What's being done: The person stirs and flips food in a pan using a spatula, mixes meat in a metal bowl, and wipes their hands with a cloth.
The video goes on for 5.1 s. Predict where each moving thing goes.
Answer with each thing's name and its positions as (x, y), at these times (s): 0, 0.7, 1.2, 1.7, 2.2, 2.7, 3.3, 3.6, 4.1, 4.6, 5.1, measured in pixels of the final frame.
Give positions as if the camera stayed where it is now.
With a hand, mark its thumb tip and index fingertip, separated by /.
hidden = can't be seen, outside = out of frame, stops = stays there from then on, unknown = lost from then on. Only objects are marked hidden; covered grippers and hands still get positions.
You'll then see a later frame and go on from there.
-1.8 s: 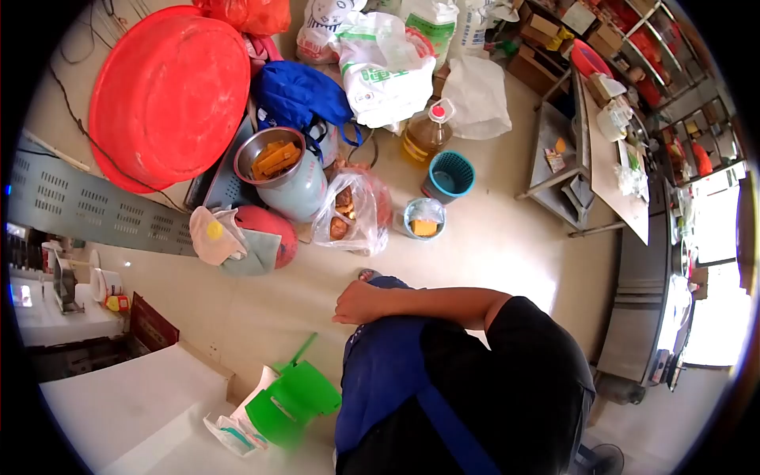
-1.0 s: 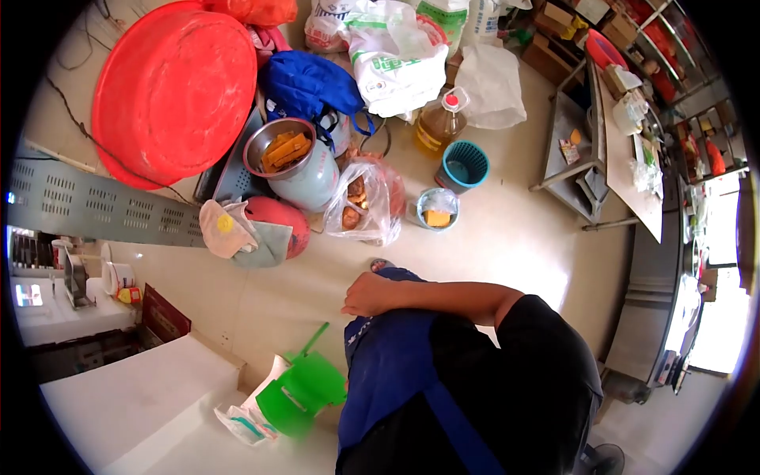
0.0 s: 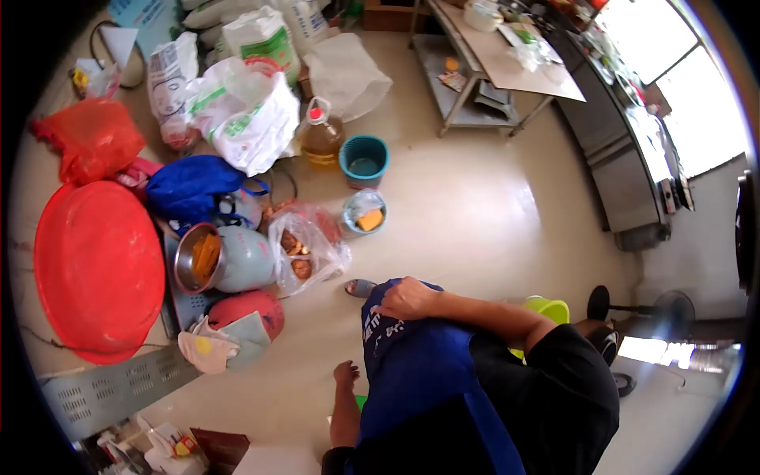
long-handled metal spatula: hidden hidden hidden hidden (677, 208) (677, 208) (681, 208) (683, 210) (697, 209) (691, 208) (674, 203)
left hand: (349, 359)/(351, 360) (398, 290)/(395, 292) (475, 241)/(475, 239) (537, 170)/(535, 171) (568, 145)/(568, 146) (585, 140)/(584, 139) (597, 128)/(596, 129) (593, 130)/(592, 132) (618, 130)/(617, 131) (677, 153)/(678, 150) (676, 158)/(677, 157)
right hand: (381, 313)/(397, 309) (522, 263)/(526, 271) (594, 226)/(593, 237) (625, 189)/(623, 198) (648, 180)/(646, 186) (694, 178)/(697, 181) (692, 183)/(692, 184) (696, 185)/(695, 187) (707, 183)/(706, 186) (706, 181)/(704, 180) (685, 180)/(686, 181)

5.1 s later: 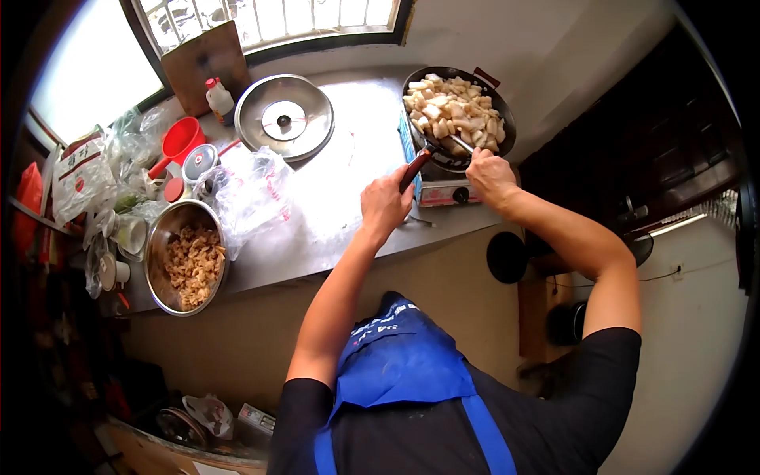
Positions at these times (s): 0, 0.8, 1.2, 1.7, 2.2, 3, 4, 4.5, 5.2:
long-handled metal spatula: (464, 145) (492, 130) (502, 125) (466, 123) (461, 111) (518, 122) (494, 162) (480, 153) (509, 135)
left hand: (413, 187)/(407, 167) (409, 186)/(404, 164) (408, 184)/(404, 164) (408, 184)/(403, 165) (409, 185)/(404, 166) (407, 184)/(402, 167) (396, 182)/(402, 170) stops
right hand: (482, 167)/(484, 161) (532, 155)/(531, 149) (556, 144)/(551, 136) (505, 128)/(502, 127) (491, 132)/(493, 132) (566, 146)/(560, 154) (514, 177)/(515, 187) (497, 169)/(500, 188) (537, 151)/(547, 164)

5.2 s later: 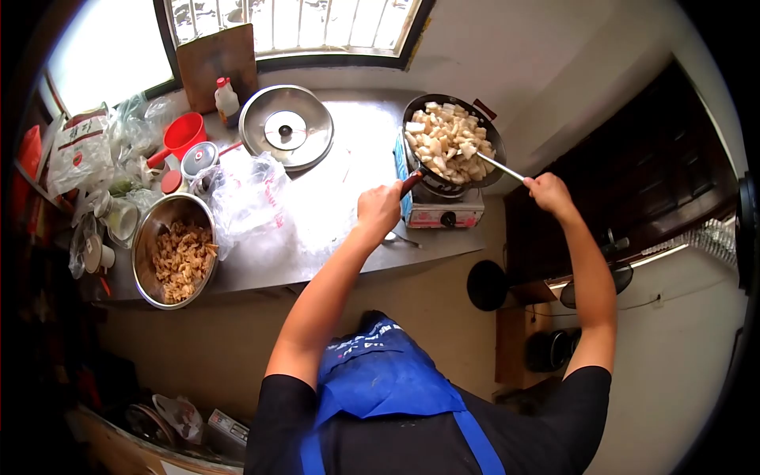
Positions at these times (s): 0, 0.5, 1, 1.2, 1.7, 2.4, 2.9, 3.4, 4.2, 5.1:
long-handled metal spatula: (499, 165) (499, 139) (482, 123) (488, 125) (506, 161) (501, 166) (504, 165) (500, 155) (524, 152) (501, 147)
right hand: (525, 180)/(534, 194) (540, 131)/(542, 129) (511, 92)/(517, 100) (524, 88)/(526, 94) (536, 153)/(536, 155) (515, 177)/(518, 185) (519, 186)/(524, 193) (526, 178)/(530, 179) (551, 154)/(558, 155) (521, 162)/(525, 161)

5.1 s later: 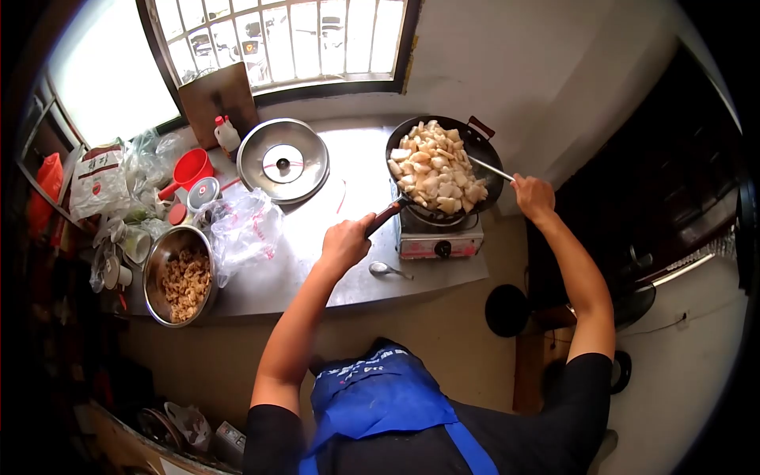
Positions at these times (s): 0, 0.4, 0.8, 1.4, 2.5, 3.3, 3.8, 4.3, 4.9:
black wok with food: (444, 166) (438, 168) (431, 170) (426, 166) (431, 168) (427, 168) (425, 170) (416, 166) (411, 164)
long-handled metal spatula: (490, 169) (489, 175) (496, 166) (468, 211) (493, 181) (450, 168) (432, 153) (400, 152) (394, 144)
right hand: (514, 183)/(518, 181) (521, 198)/(523, 192) (558, 184)/(554, 173) (499, 242)/(499, 229) (536, 201)/(538, 197) (489, 197)/(488, 189) (496, 152)/(485, 145) (442, 148)/(445, 145) (430, 132)/(436, 133)

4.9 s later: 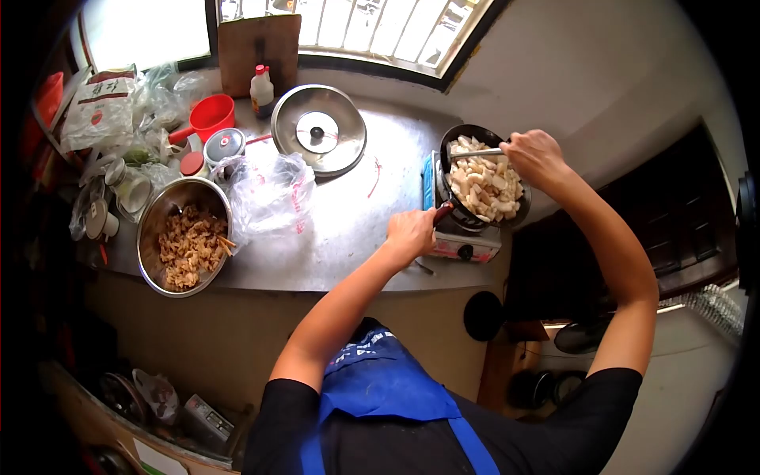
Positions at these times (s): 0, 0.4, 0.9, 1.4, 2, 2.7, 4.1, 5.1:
long-handled metal spatula: (477, 153) (489, 154) (516, 191) (547, 219) (498, 220) (525, 199) (506, 220) (536, 197)
right hand: (515, 154)/(518, 156) (516, 161)/(518, 164) (544, 218)/(541, 212) (588, 239)/(581, 238) (517, 248)/(517, 247) (559, 217)/(553, 217) (539, 248)/(529, 245) (578, 219)/(571, 214)

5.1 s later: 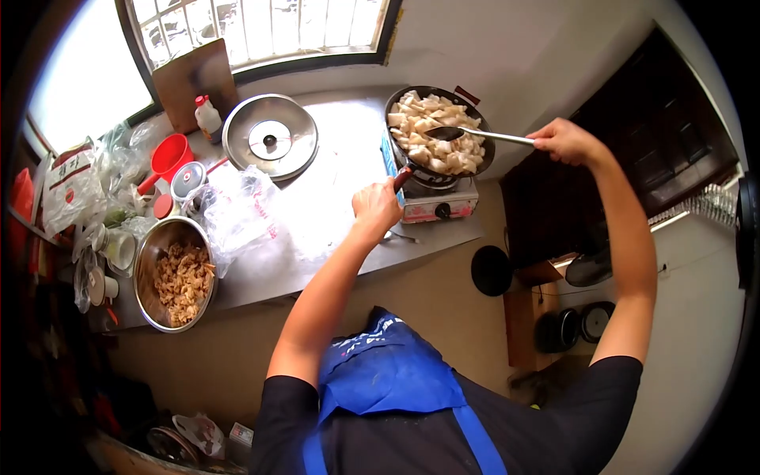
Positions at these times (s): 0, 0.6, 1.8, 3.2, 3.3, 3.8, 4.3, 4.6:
long-handled metal spatula: (487, 134) (496, 163) (490, 143) (492, 141) (493, 143) (486, 144) (485, 143) (512, 127)
right hand: (537, 144)/(529, 142) (530, 177)/(528, 175) (525, 155)/(526, 147) (519, 147)/(521, 153) (515, 150)/(517, 153) (504, 160)/(505, 162) (517, 177)/(514, 161) (543, 140)/(544, 139)

